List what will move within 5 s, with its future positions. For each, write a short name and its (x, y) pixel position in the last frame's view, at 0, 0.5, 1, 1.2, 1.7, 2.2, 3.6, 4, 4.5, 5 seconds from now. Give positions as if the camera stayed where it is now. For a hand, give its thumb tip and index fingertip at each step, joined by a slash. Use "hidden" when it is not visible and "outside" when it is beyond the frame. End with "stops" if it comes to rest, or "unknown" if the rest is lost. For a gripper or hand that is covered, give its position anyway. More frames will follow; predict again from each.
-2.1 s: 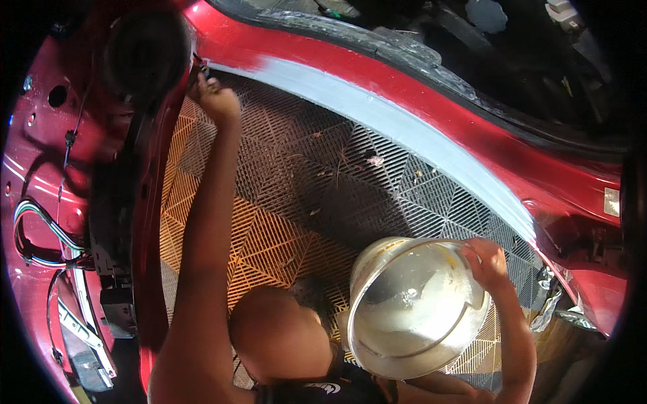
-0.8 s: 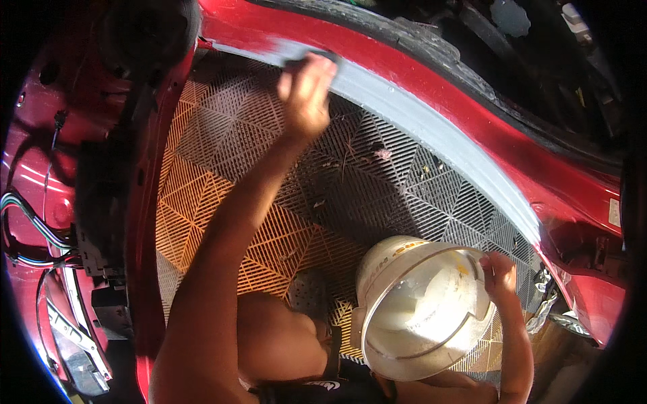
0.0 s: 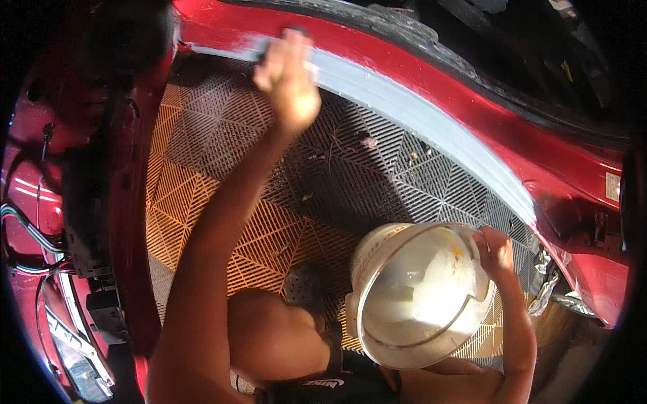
dark sandpaper pad: (294, 38) (338, 56) (255, 48) (238, 43) (232, 43) (259, 64) (450, 222) (405, 236) (509, 187) (429, 132)
left hand: (311, 64)/(305, 39) (332, 81)/(332, 53) (276, 57)/(277, 42) (255, 52)/(252, 37) (245, 55)/(246, 38) (267, 74)/(267, 53) (424, 242)/(417, 234) (404, 263)/(411, 255) (491, 199)/(510, 197) (405, 136)/(446, 137)
right hand: (476, 238)/(479, 237) (479, 246)/(481, 244) (480, 240)/(482, 239) (477, 242)/(480, 241) (477, 239)/(478, 237) (478, 238)/(481, 237) (473, 239)/(476, 239) (461, 235)/(469, 235) (465, 244)/(468, 242) (458, 243)/(465, 244)

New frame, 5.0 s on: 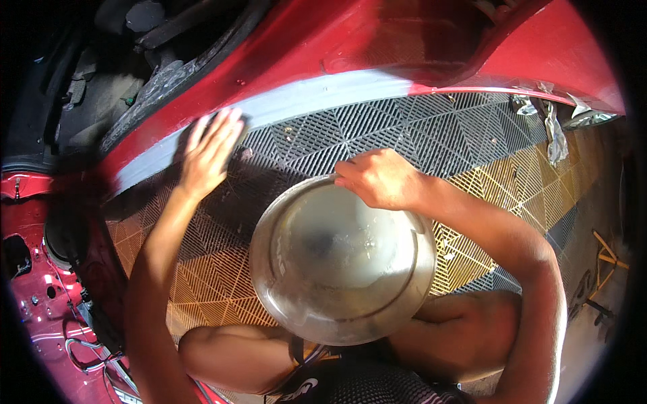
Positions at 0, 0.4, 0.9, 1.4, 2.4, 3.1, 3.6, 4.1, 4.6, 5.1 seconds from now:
dark sandpaper pad: (231, 129) (243, 122) (238, 122) (183, 155) (200, 143) (359, 225) (212, 148) (310, 80) (363, 65) (379, 65)
white plastic bucket: (343, 260) (343, 260) (343, 259) (337, 260) (326, 259) (330, 257) stops
left hand: (223, 149)/(241, 119) (238, 140)/(256, 111) (246, 134)/(259, 105) (203, 162)/(202, 134) (199, 162)/(214, 136) (362, 243)/(358, 237) (222, 142)/(209, 136) (319, 102)/(320, 92) (374, 86)/(374, 81) (382, 90)/(382, 86)
right hand: (340, 186)/(352, 179) (341, 186)/(353, 178) (341, 185)/(351, 177) (341, 181)/(348, 172) (309, 181)/(321, 170) (304, 181)/(314, 171) (308, 179)/(319, 170) (319, 184)/(322, 169) (384, 159)/(385, 164) (413, 180)/(411, 179)

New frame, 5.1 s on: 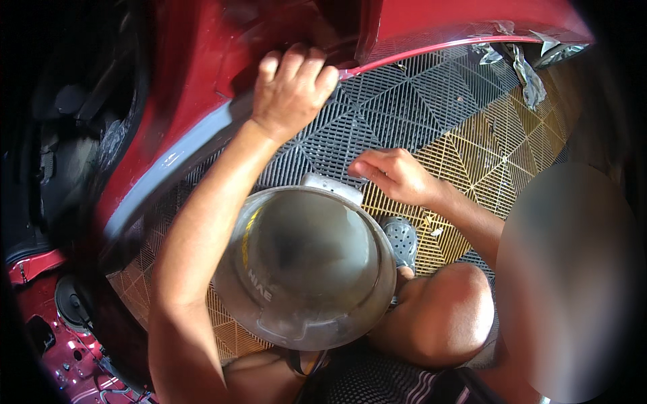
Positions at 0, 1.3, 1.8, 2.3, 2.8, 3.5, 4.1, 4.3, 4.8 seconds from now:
dark sandpaper pad: (301, 61) hidden (245, 94) (265, 96) (219, 111) (179, 154) (159, 152) (155, 148) (105, 219)
left hand: (312, 86)/(310, 82) (316, 230)/(318, 222) (237, 141)/(259, 109) (251, 129)/(282, 97) (214, 147)/(218, 108) (200, 171)/(182, 140) (186, 163)/(166, 139) (171, 167)/(153, 147) (118, 216)/(107, 208)
right hand: (370, 171)/(369, 169) (308, 144)/(297, 151) (362, 148)/(353, 152) (425, 165)/(416, 164) (398, 182)/(387, 175) (418, 189)/(407, 182) (381, 183)/(367, 161) (321, 181)/(311, 156) (291, 166)/(292, 155)

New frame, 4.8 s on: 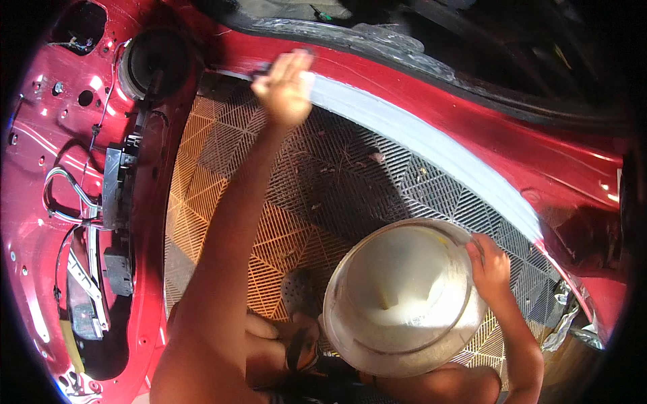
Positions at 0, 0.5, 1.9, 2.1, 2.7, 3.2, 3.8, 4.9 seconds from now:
dark sandpaper pad: (297, 61) (238, 55) (261, 58) (266, 58) (254, 67) (245, 75) (260, 92) (276, 91)
white plastic bucket: (404, 297) (408, 296) (418, 295) (419, 293) (411, 292) (419, 292) (421, 294) (410, 293)
left hand: (309, 76)/(312, 59) (261, 61)/(253, 51) (264, 60)/(253, 56) (280, 59)/(265, 56) (234, 66)/(221, 65) (257, 69)/(248, 66) (242, 88)/(249, 87) (290, 83)/(289, 84)
right hand: (471, 245)/(473, 238) (477, 248)/(480, 247) (488, 249)/(494, 253) (489, 248)/(494, 254) (483, 244)/(488, 246) (488, 244)/(492, 251) (490, 244)/(493, 247) (452, 218)/(462, 194)

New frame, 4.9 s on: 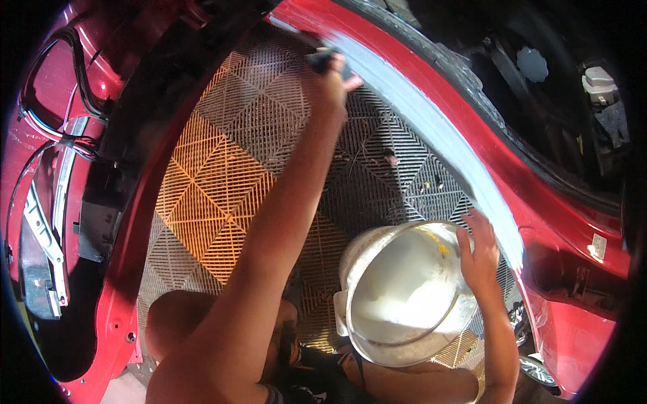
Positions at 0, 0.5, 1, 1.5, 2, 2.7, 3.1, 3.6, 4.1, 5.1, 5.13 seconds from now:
dark sandpaper pad: (328, 62) (283, 29) (310, 46) (289, 33) (309, 26) (268, 51) (321, 88) (396, 296) (363, 270) (351, 66) (363, 68)
white plastic bucket: (409, 293) (405, 291) (406, 289) (406, 289) (408, 289) (407, 289) (410, 289) (419, 308) (419, 308) (402, 319) (403, 320)
left hand: (349, 60)/(342, 60) (292, 28)/(288, 31) (314, 36)/(304, 40) (300, 33)/(292, 36) (323, 29)/(307, 30) (277, 41)/(268, 50) (318, 71)/(317, 74) (390, 287)/(399, 287) (374, 273)/(379, 268) (362, 78)/(346, 75) (371, 79)/(351, 80)
right hand: (460, 233)/(471, 215) (449, 248)/(464, 230) (451, 249)/(465, 232) (449, 246)/(463, 231) (448, 247)/(463, 231) (449, 243)/(462, 228) (460, 243)/(464, 243) (399, 289)/(405, 280) (378, 305)/(376, 296) (465, 299)/(471, 295) (465, 300)/(471, 297)

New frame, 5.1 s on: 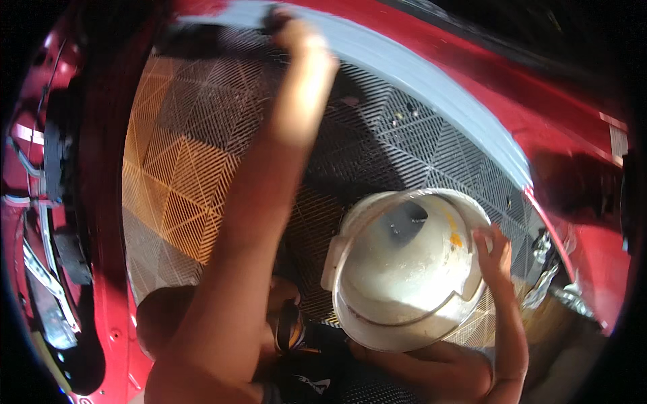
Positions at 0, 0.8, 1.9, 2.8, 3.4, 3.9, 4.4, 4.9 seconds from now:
dark sandpaper pad: (276, 19) hidden hidden (197, 16) hidden hidden (397, 236) (195, 34)
white plastic bucket: (410, 270) (426, 267) (437, 262) (429, 259) (424, 258) (409, 266) (409, 266) (415, 256)
left hand: (286, 26)/(272, 35) (233, 8)/(233, 17) (228, 9)/(215, 3) (199, 7)/(195, 8) (193, 11)/(200, 13) (393, 235)/(390, 225) (407, 230)/(401, 228) (206, 34)/(196, 29)
right hand: (476, 234)/(484, 228) (484, 225)/(495, 220) (495, 227)/(504, 224) (491, 230)/(507, 221) (491, 224)/(500, 214) (389, 223)/(387, 217) (447, 251)/(441, 247) (450, 196)/(457, 175)

